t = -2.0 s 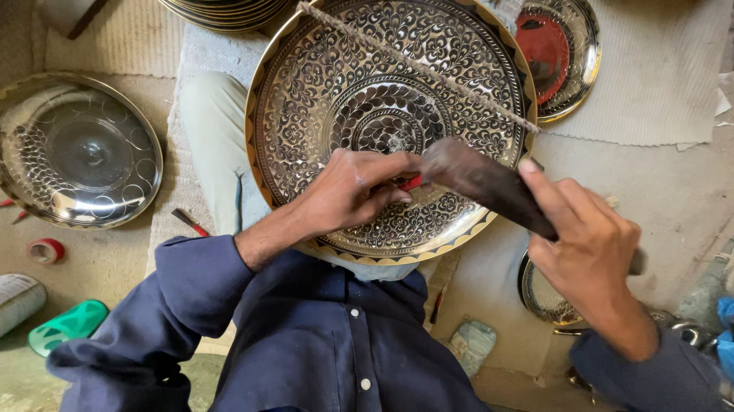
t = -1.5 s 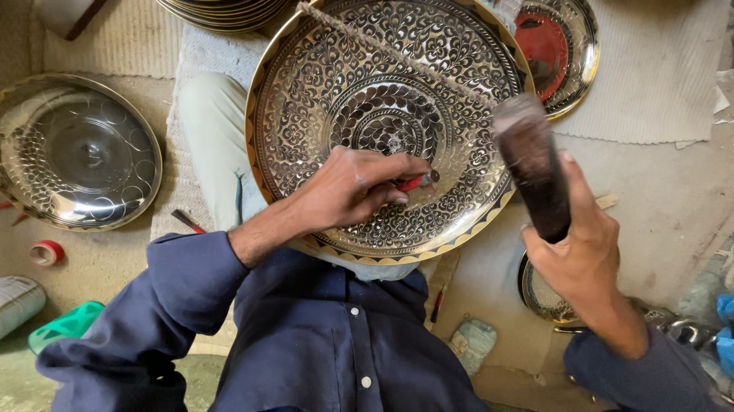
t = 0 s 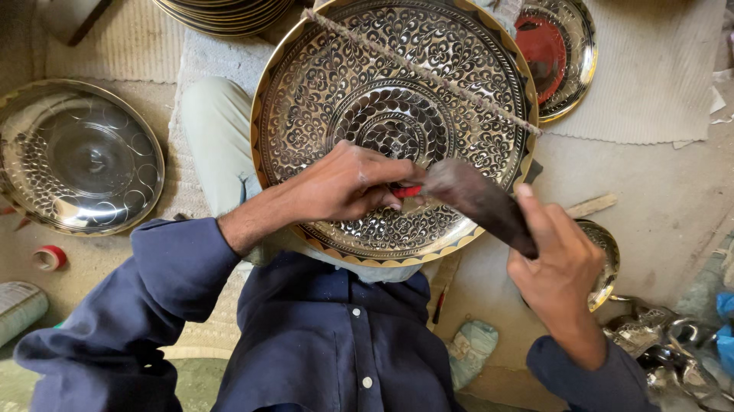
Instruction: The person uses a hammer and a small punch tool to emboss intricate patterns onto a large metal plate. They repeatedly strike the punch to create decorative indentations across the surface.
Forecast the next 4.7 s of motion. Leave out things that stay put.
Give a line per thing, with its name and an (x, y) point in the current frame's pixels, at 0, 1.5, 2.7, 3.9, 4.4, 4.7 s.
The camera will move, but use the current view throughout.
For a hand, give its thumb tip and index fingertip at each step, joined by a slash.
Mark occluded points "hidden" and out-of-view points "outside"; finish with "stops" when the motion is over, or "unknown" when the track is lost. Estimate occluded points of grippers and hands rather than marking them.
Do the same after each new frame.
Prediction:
dark wooden mallet: (484, 206) (528, 210) (526, 232) (520, 255) (481, 253) (505, 259)
small red metal punch: (408, 191) (413, 198) (412, 206) stops
left hand: (396, 198)/(430, 176) (398, 209)/(433, 185) (393, 217)/(434, 197) (390, 214)/(440, 203) stops
right hand: (514, 242)/(536, 184) (510, 256)/(527, 200) (494, 269)/(522, 221) (475, 282)/(521, 243) stops

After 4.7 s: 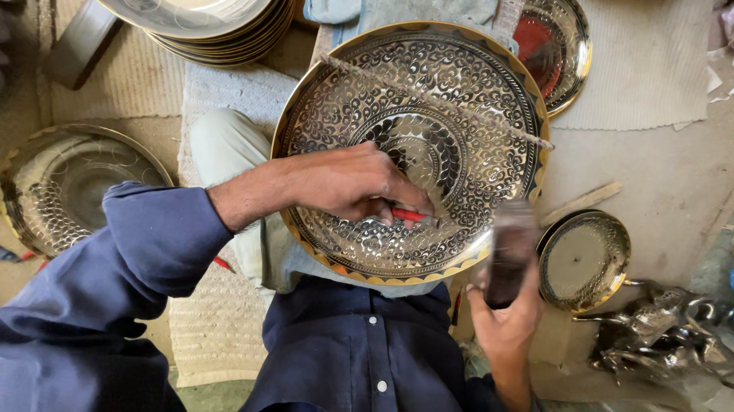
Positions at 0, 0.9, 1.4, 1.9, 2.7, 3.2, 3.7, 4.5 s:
dark wooden mallet: (509, 254) (479, 255) (490, 256) (496, 254) (495, 252) (467, 251) (509, 255) (544, 211)
small red metal punch: (413, 215) (409, 213) (407, 210) (406, 209) (405, 207) (403, 205) (401, 204) (409, 144)
left hand: (391, 219)/(438, 210) (384, 221)/(434, 209) (385, 216)/(434, 208) (385, 218)/(435, 206) (382, 214)/(432, 205) (376, 205)/(426, 202) (374, 205)/(427, 201) (420, 164)/(407, 127)
right hand: (480, 284)/(524, 240) (481, 285)/(523, 246) (476, 286)/(523, 246) (477, 286)/(516, 244) (476, 286)/(511, 242) (477, 286)/(511, 244) (479, 286)/(511, 242) (492, 238)/(530, 211)

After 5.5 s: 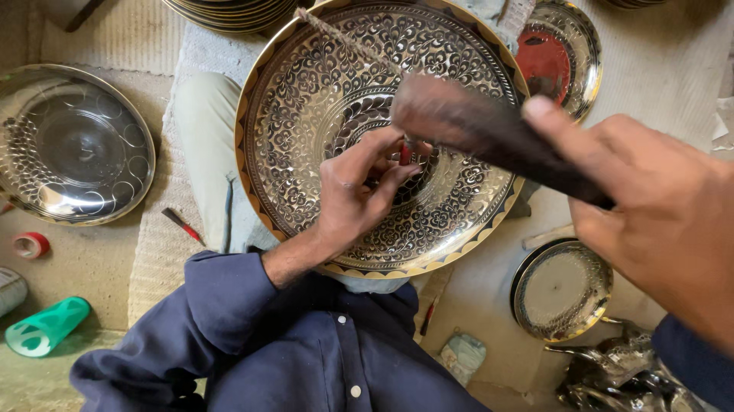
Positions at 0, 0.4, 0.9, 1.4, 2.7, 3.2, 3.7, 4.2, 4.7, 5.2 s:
dark wooden mallet: (510, 140) (514, 139) (511, 122) (523, 160) (540, 138) (511, 177) (529, 165) (534, 176) (510, 191) (562, 191)
small red metal punch: (405, 151) (406, 150) (409, 154) (410, 159) (418, 165) (416, 171) (425, 173) (425, 176) (426, 179) (428, 185)
left hand: (411, 165)/(409, 126) (408, 167)/(415, 127) (409, 168)/(416, 130) (407, 172)/(420, 133) (404, 179)/(426, 144) (414, 185)/(430, 153) (413, 188)/(434, 156) (407, 186)/(430, 163) (406, 187)/(438, 166) (399, 187)/(446, 172)
right hand: (578, 182)/(544, 95) (572, 183)/(564, 79) (572, 189)/(527, 103) (561, 188)/(536, 107) (547, 193)/(552, 119) (542, 201)/(563, 131) (544, 214)/(575, 141) (542, 220)/(572, 156) (531, 226)/(567, 160) (528, 236)/(559, 179)

